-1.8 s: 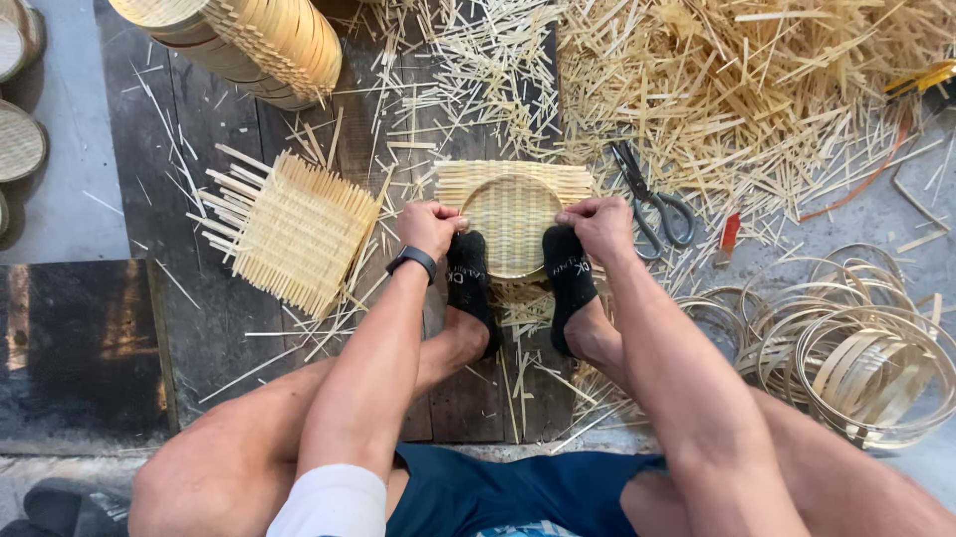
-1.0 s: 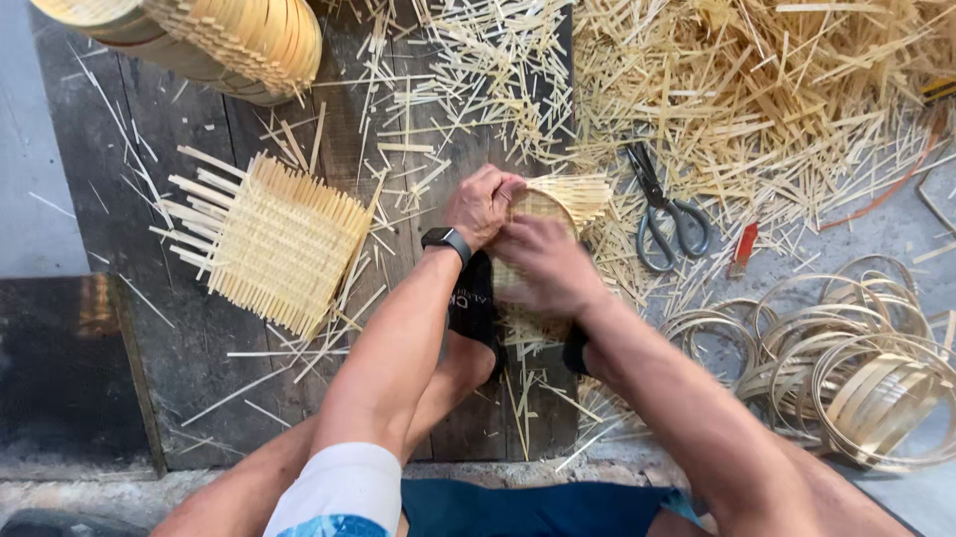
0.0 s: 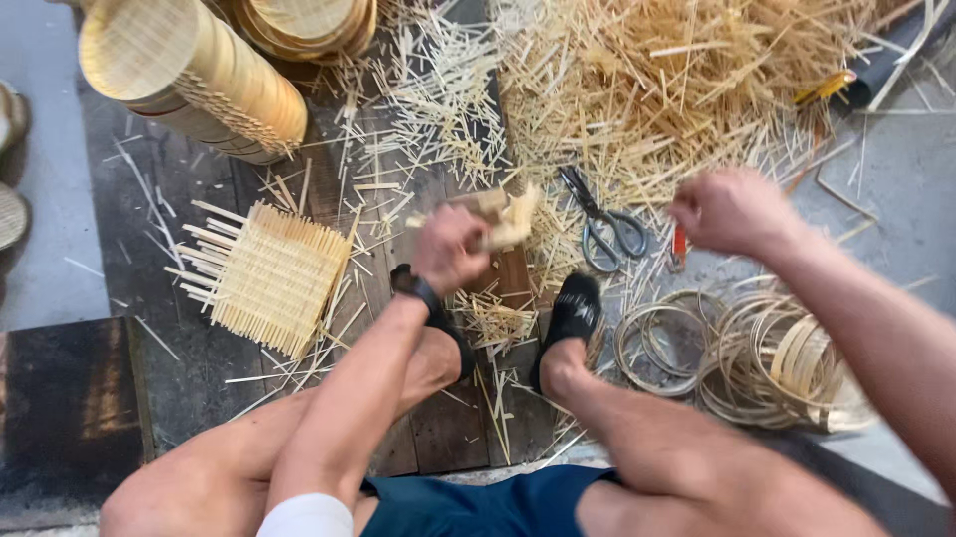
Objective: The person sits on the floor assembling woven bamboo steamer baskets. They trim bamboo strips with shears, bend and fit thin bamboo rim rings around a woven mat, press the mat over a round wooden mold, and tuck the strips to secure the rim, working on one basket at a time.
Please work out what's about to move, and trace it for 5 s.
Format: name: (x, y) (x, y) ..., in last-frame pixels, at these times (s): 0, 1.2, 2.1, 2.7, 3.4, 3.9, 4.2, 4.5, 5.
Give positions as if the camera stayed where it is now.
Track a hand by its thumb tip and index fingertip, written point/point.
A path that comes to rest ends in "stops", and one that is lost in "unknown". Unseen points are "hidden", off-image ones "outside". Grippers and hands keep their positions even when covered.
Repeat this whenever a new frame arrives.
large metal shears: (596, 218) (552, 280) (562, 243) (551, 248) (542, 242) stops
round wooden mold: (478, 224) (486, 246) (499, 257) (491, 267) (489, 262) (477, 257) stops
woven bamboo mat for a basket: (496, 218) (476, 243) (491, 256) (487, 268) (483, 260) (464, 252) (465, 250) (468, 252) (474, 249)
left hand: (482, 250)/(479, 244) (505, 273)/(462, 225) (511, 283)/(479, 228) (489, 294)/(479, 236) (492, 295)/(484, 239) (489, 295)/(474, 235) (491, 284)/(467, 229) (480, 290)/(479, 238) (498, 276)/(450, 231)
right hand: (674, 214)/(685, 212) (528, 284)/(537, 303) (570, 266)/(598, 242) (572, 258)/(585, 249) (563, 256)/(581, 239) (565, 251)/(578, 250) (552, 261)/(580, 236) (563, 255)/(582, 243) (554, 260)/(575, 232)

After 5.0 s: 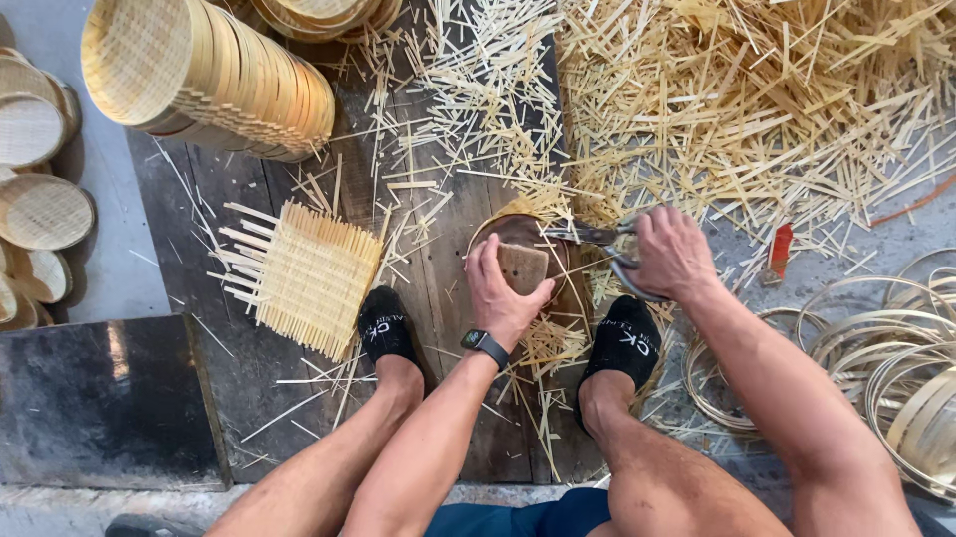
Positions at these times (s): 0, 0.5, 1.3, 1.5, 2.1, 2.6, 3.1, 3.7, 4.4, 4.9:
large metal shears: (606, 240) (611, 244) (639, 233) (685, 218) (680, 209) stops
round wooden mold: (523, 263) (531, 265) (529, 267) (525, 272) (545, 282) (537, 283) (531, 266) (543, 265) (622, 275) (604, 280)
woven bamboo mat for a basket: (523, 254) (529, 259) hidden hidden hidden hidden hidden (519, 251) (487, 251) (489, 194)
left hand: (550, 285)/(496, 233) (535, 300)/(523, 229) (532, 281)/(502, 221) (498, 226)/(487, 221) (536, 232)/(529, 225) (494, 272)/(487, 265) (505, 298)/(510, 292) (505, 260)/(498, 239) (452, 217)/(436, 218) (467, 265)/(484, 243)
right hand: (619, 259)/(648, 226) (613, 260)/(645, 228) (652, 257)/(664, 239) (677, 248)/(727, 237) (585, 264)/(593, 261) (580, 283)/(582, 284) (572, 293)/(567, 300) (604, 265)/(620, 230) (660, 283)/(640, 261) (646, 282)/(619, 278)

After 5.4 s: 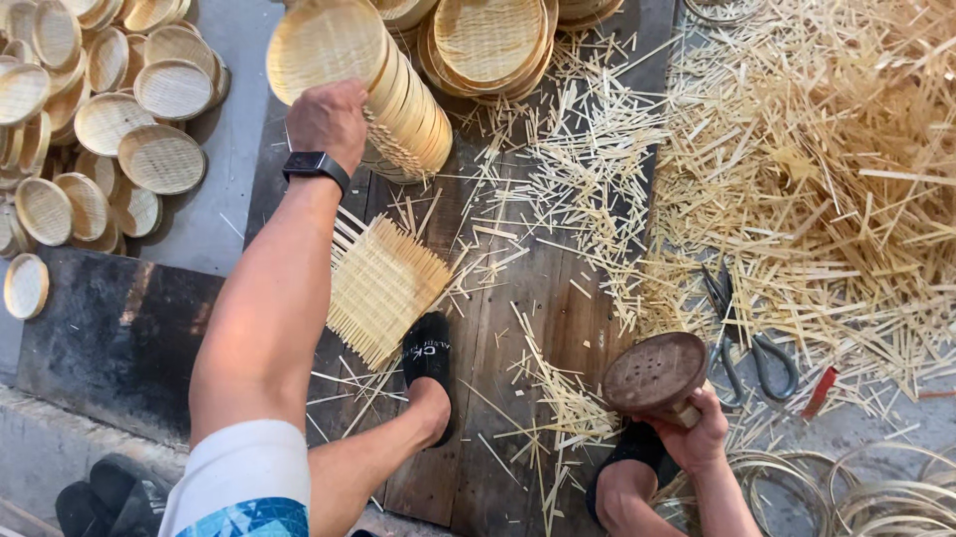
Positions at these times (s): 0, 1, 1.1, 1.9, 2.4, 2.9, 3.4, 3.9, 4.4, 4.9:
round wooden mold: (654, 376) (599, 333) (596, 330) (584, 352) (583, 352) (583, 351) (583, 348) (585, 376) hidden hidden
woven bamboo mat for a basket: (327, 52) (332, 58) (332, 58) (330, 54) (328, 57) (323, 74) stops
woven bamboo mat for a basket: (382, 289) (382, 289) (382, 289) (382, 289) (382, 289) (382, 289) (377, 282) (547, 314) (587, 357) (582, 326)
left hand: (358, 90)/(363, 95) (566, 309)/(573, 308) (558, 307)/(560, 298) (347, 105)/(346, 96) (358, 99)/(352, 107) (374, 138)/(369, 102) (415, 319)/(403, 284) (540, 366)/(555, 353) (533, 347)/(531, 337) (525, 319)/(521, 310)
right hand: (697, 392)/(670, 370) (660, 335)/(628, 322) (654, 327)/(623, 323) (642, 377)/(631, 394) (640, 379)/(629, 393) (638, 378)/(632, 393) (639, 376)/(633, 387) (680, 359)/(655, 350) (633, 365)/(641, 350) (628, 334)/(633, 322)

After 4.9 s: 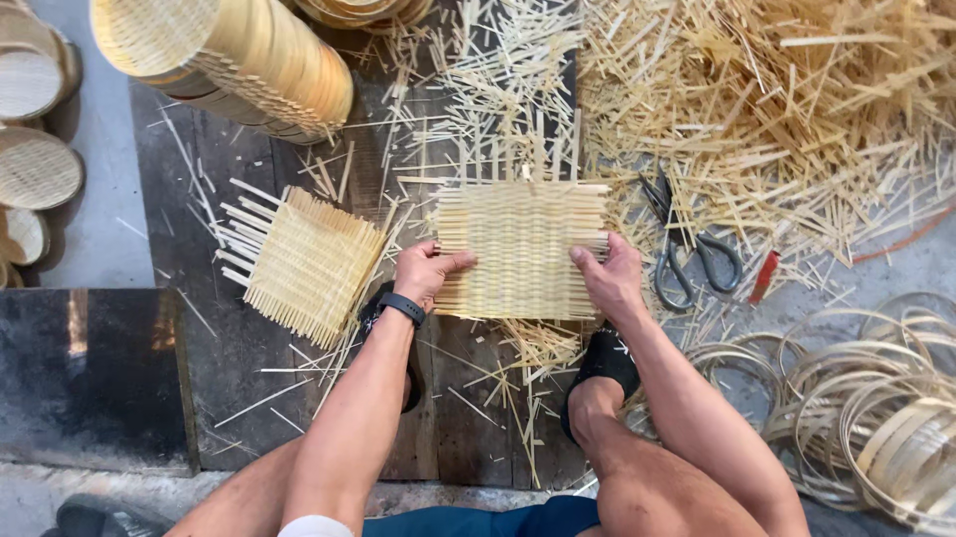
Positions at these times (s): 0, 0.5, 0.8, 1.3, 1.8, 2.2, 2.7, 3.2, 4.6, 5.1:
woven bamboo mat for a basket: (520, 251) (525, 275) (522, 256) stops
thin bamboo rim ring: (892, 445) (892, 445) (931, 474) (813, 267) (608, 200) (575, 209) (546, 276) (553, 270) (533, 239) (521, 238)
left hand: (469, 257)/(465, 249) (441, 267)/(406, 236) (410, 252)/(383, 229) (590, 256)/(594, 245) (486, 198)/(543, 201) (476, 200)/(489, 185) (477, 221)/(474, 252) (454, 223)/(471, 259) (477, 229)/(473, 221) (468, 229)/(463, 223)
right hand: (573, 250)/(578, 237) (822, 328)/(853, 322) outside outside (692, 197)/(706, 195) (638, 177)/(576, 194) (579, 200)/(619, 235) (614, 185)/(637, 230) (581, 230)/(588, 219) (570, 232)/(577, 221)

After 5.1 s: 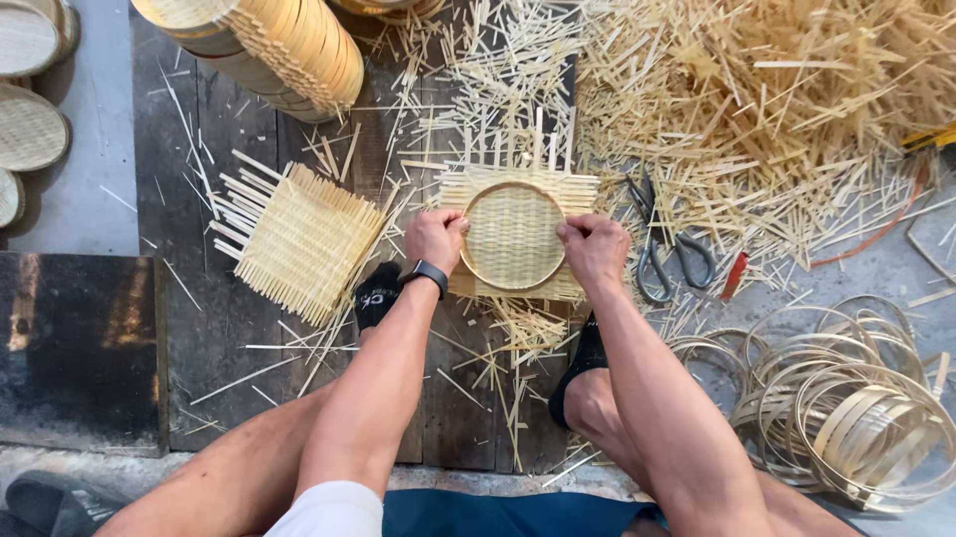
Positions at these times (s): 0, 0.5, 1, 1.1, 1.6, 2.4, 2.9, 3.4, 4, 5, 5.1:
large metal shears: (659, 237) (659, 237) (659, 237) (659, 237) (659, 237) (659, 237) (659, 237) (655, 250) (650, 263) (617, 265) (607, 257)
round wooden mold: hidden hidden hidden hidden hidden hidden (530, 225) (510, 246) (532, 244) (537, 255) (542, 259)
woven bamboo mat for a basket: (517, 234) (517, 234) (517, 234) (516, 233) (549, 227) (526, 247) (583, 233) (532, 236) (545, 228) (543, 241) (549, 245)
thin bamboo rim ring: (512, 236) (512, 239) (513, 243) (510, 244) (524, 249) (511, 257) hidden hidden hidden hidden hidden
left hand: (466, 220)/(462, 215) (465, 218)/(461, 215) (466, 229)/(459, 222) (467, 230)/(460, 223) (511, 196)/(518, 185) (504, 197)/(503, 206) (519, 252)/(515, 229) (507, 262)/(485, 242) (533, 286)/(556, 239) (537, 292)/(536, 228) (534, 295)/(540, 230)
right hand: (562, 228)/(569, 218) (559, 228)/(564, 221) (561, 231)/(568, 223) (563, 233)/(569, 225) (487, 299)/(496, 238) (523, 193)/(522, 199) (749, 262)/(754, 260) (650, 284)/(675, 256) (620, 293)/(626, 306) (625, 277)/(646, 267) (613, 275)/(641, 259)

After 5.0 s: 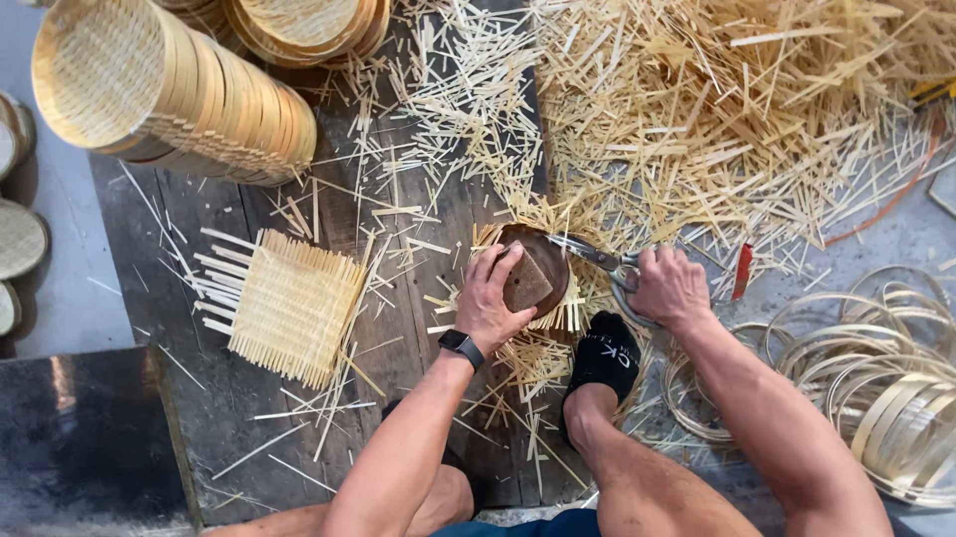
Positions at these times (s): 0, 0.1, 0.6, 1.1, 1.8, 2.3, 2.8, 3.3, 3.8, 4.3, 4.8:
large metal shears: (614, 265) (602, 259) (606, 262) (603, 263) (593, 263) (595, 266) (595, 265) (601, 258) (597, 265) (591, 265) (665, 240)
round wooden mold: (526, 274) (532, 277) (526, 279) (519, 279) (511, 280) (516, 282) (516, 284) (506, 280) (511, 280) (509, 283) (504, 272)
left hand: (532, 311)/(519, 248) (530, 315)/(524, 249) (514, 319)/(522, 256) (525, 311)/(501, 253) (489, 310)/(514, 263) (528, 312)/(508, 250) (512, 320)/(521, 256) (527, 304)/(484, 246) (520, 313)/(519, 251) (495, 320)/(534, 272) (524, 299)/(483, 241)
right hand: (624, 277)/(646, 262) (611, 277)/(639, 255) (622, 271)/(638, 264) (616, 278)/(635, 261) (612, 270)/(628, 253) (617, 288)/(636, 255) (619, 263)/(631, 250) (632, 267)/(640, 251) (603, 274)/(627, 258) (598, 280)/(626, 250) (644, 269)/(671, 273)

